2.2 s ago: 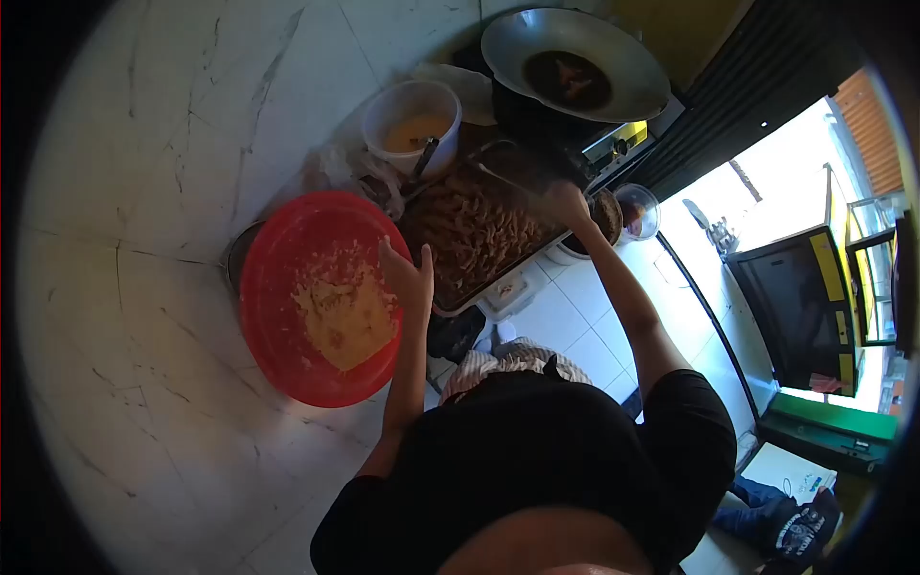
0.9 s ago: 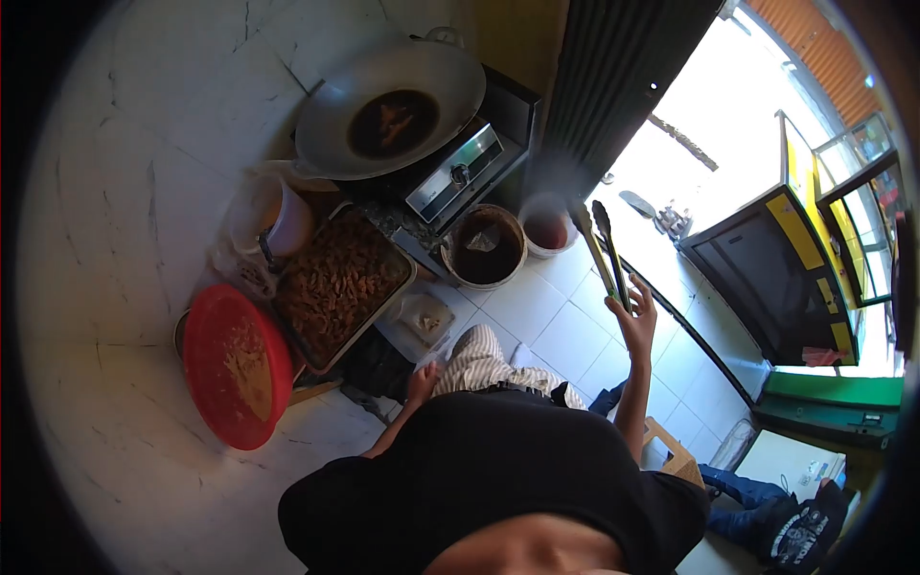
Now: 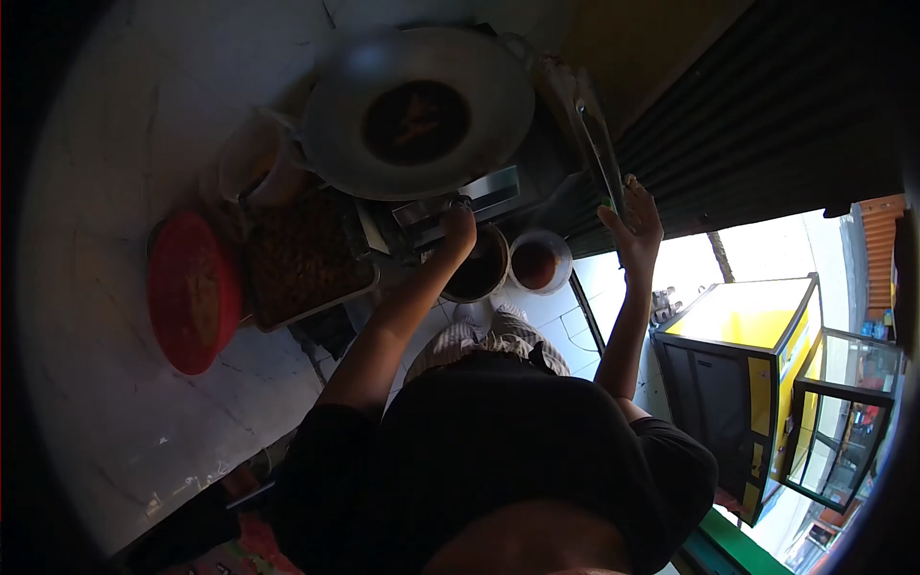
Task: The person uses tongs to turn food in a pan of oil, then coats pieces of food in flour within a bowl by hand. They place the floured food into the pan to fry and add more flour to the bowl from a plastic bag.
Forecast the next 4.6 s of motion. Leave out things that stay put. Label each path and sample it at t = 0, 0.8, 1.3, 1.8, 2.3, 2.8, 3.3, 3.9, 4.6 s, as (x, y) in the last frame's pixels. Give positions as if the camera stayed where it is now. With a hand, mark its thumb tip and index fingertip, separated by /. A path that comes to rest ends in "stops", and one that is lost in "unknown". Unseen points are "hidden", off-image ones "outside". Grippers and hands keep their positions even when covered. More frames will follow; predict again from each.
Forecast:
metal tongs with green grips: (601, 158) (551, 85) (461, 101) (440, 106) (467, 110) (475, 87) (484, 115) (470, 108) (476, 89)
long fried chicken piece: (414, 132) (414, 132) (414, 132) (406, 131) (429, 136) (424, 109) (436, 142) (427, 138) (412, 110)
left hand: (465, 206)/(458, 209) (473, 235)/(464, 227) (369, 279)/(356, 274) (360, 263)/(340, 261) (365, 252)/(338, 246) stops
right hand: (604, 210)/(629, 181) (575, 141)/(583, 94) (503, 102)/(479, 76) (480, 99)/(461, 87) (508, 106)/(496, 91) (529, 88)/(508, 68) (521, 112)/(500, 97) (509, 99)/(489, 82) (528, 95)/(505, 71)

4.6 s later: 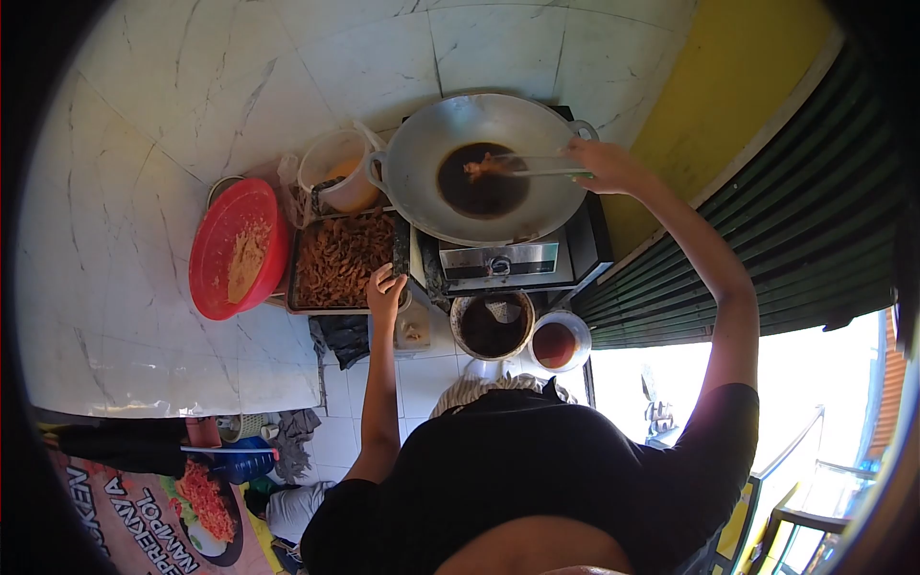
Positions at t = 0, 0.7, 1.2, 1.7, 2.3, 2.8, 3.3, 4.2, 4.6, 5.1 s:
metal tongs with green grips: (539, 165) (545, 184) (543, 166) (541, 182) (536, 160) (527, 185) (379, 166) (307, 223) (334, 192) (516, 132)
long fried chicken piece: (483, 168) (492, 190) (489, 170) (488, 191) (481, 165) (473, 195) (332, 202) (287, 247) hidden hidden
right hand: (580, 181)/(566, 156) (584, 195)/(569, 171) (582, 185)/(568, 159) (579, 191)/(564, 168) (575, 180)/(560, 155) (570, 193)/(553, 170) (424, 153)/(392, 140) (326, 211)/(321, 202) (371, 180)/(352, 163) (547, 146)/(536, 117)

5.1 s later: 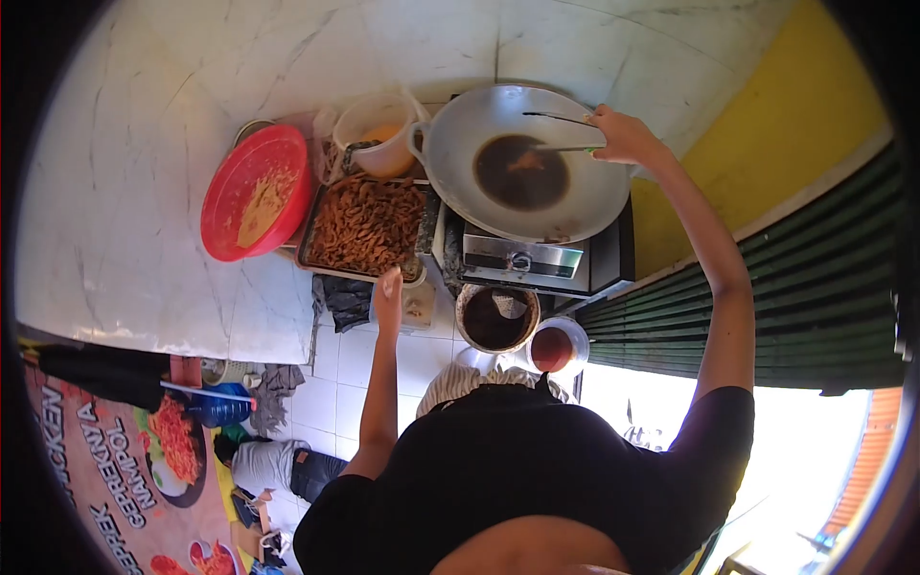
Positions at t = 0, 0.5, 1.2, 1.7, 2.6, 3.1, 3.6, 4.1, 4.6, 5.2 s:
metal tongs with green grips: (569, 134) (565, 154) (576, 180) (583, 191) (578, 180) (588, 194) (598, 186) (593, 205) (597, 190) (594, 189)
branched fried chicken piece: (528, 161) (528, 161) (536, 182) (544, 190) (534, 178) (534, 185) (546, 169) (538, 196) (540, 177) (539, 179)
left hand: (400, 277)/(396, 270) (423, 246)/(416, 235) stops
right hand: (598, 154)/(592, 124) (593, 169)/(582, 145) (610, 198)/(603, 178) (618, 210)/(607, 186) (614, 200)/(606, 179) (629, 217)/(617, 190) (635, 214)/(625, 186) (632, 220)/(620, 195) (639, 217)/(625, 190) (636, 213)/(622, 186)

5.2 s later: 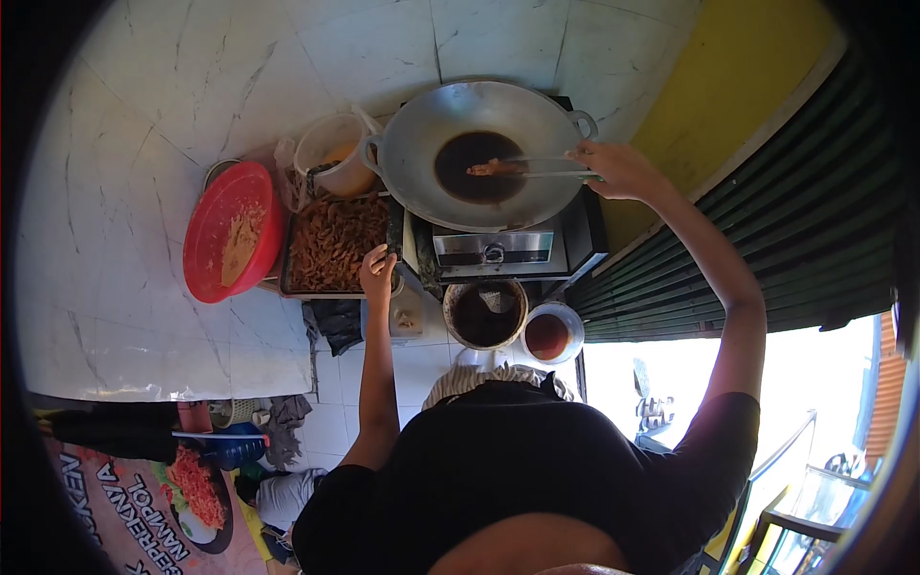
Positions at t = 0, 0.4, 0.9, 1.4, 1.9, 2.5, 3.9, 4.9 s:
metal tongs with green grips: (546, 167) (551, 182) (546, 183) (535, 158) (347, 180) (302, 259) (376, 222) (368, 229)
branched fried chicken piece: (490, 168) (493, 193) (489, 194) (470, 172) (305, 216) (277, 279) (279, 273) hidden
left hand: (394, 254)/(385, 245) (392, 254)/(384, 246) (392, 253)/(382, 246) (387, 274)/(376, 266) (432, 440)/(428, 442) (355, 456)/(360, 456) (245, 254)/(248, 254) (216, 254)/(217, 254)
right hand: (593, 182)/(574, 159) (594, 188)/(573, 167) (591, 191)/(568, 169) (585, 171)/(562, 148) (392, 164)/(362, 155) (312, 252)/(307, 243) (359, 246)/(372, 227) (256, 238)/(261, 228)

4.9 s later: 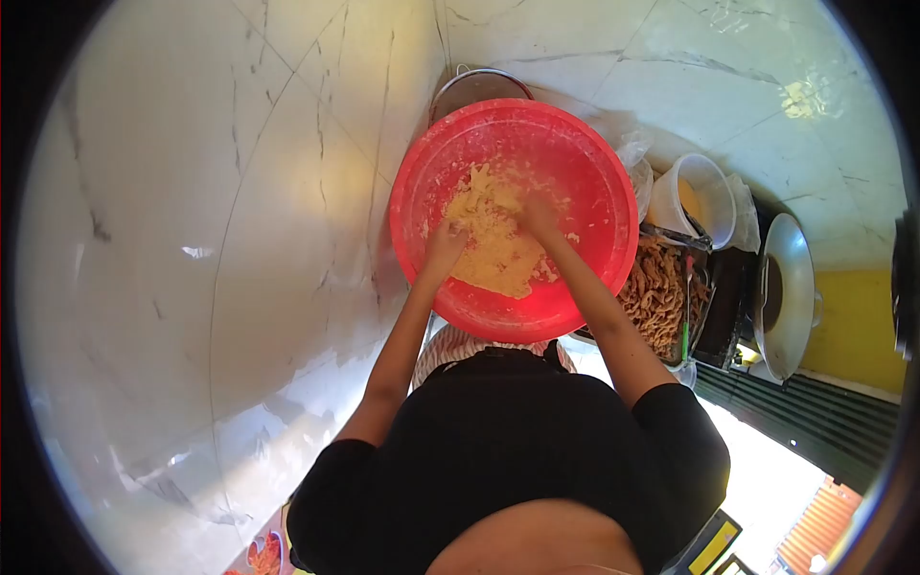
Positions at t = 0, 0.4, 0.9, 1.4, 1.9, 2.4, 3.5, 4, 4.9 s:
long flour-coated chicken piece: hidden (509, 205) (518, 205) (532, 190) (528, 193) (516, 209) (620, 241) (563, 233) (631, 260)
branched flour-coated chicken piece: hidden hidden hidden hidden (489, 215) (491, 222) (605, 253) (529, 236) hidden
left hand: (467, 229)/(456, 223) (482, 203)/(463, 192) (487, 190)/(492, 192) (490, 206)/(484, 212) (497, 206)/(493, 211) (497, 212)/(496, 219) (593, 272)/(592, 268) (542, 268)/(536, 253) (637, 302)/(633, 276)
right hand: (513, 215)/(520, 203) (523, 204)/(520, 209) (535, 215)/(537, 213) (541, 200)/(539, 187) (537, 204)/(537, 193) (533, 220)/(531, 202) (640, 278)/(642, 255) (581, 258)/(581, 237) (676, 302)/(666, 283)

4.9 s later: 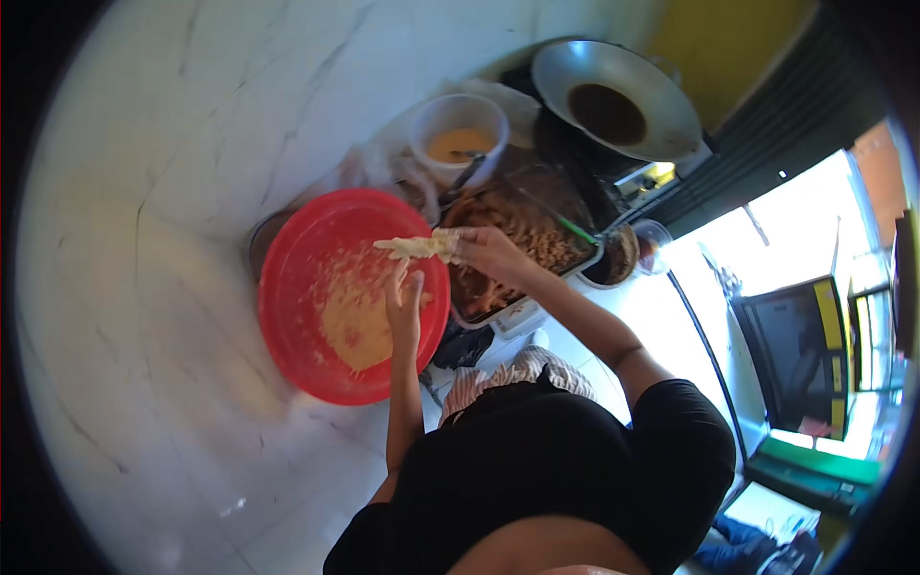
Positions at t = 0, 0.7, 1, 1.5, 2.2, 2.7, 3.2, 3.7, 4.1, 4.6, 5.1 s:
long flour-coated chicken piece: (417, 247) (636, 138) (621, 144) (613, 129) stops
branched flour-coated chicken piece: hidden hidden hidden hidden hidden hidden (340, 312) (318, 301) (331, 298) (336, 306) (330, 306)
left hand: (429, 276)/(416, 261) (450, 267)/(420, 265) (451, 264)/(424, 266) (454, 257)/(425, 257) (333, 372)/(325, 367) (321, 349)/(319, 342) (313, 333)/(312, 326) (314, 303)/(328, 305) (336, 303)/(347, 307) (331, 304)/(345, 309) (320, 302)/(332, 298)
right hand: (456, 242)/(441, 237) (649, 129)/(649, 121) (634, 142)/(633, 134) (613, 171)/(606, 161) (390, 281)/(385, 280) (375, 310)/(377, 300) (350, 312)/(347, 311) (332, 294)/(326, 283) (334, 295)/(330, 300) (327, 291)/(322, 296) (333, 290)/(329, 291)

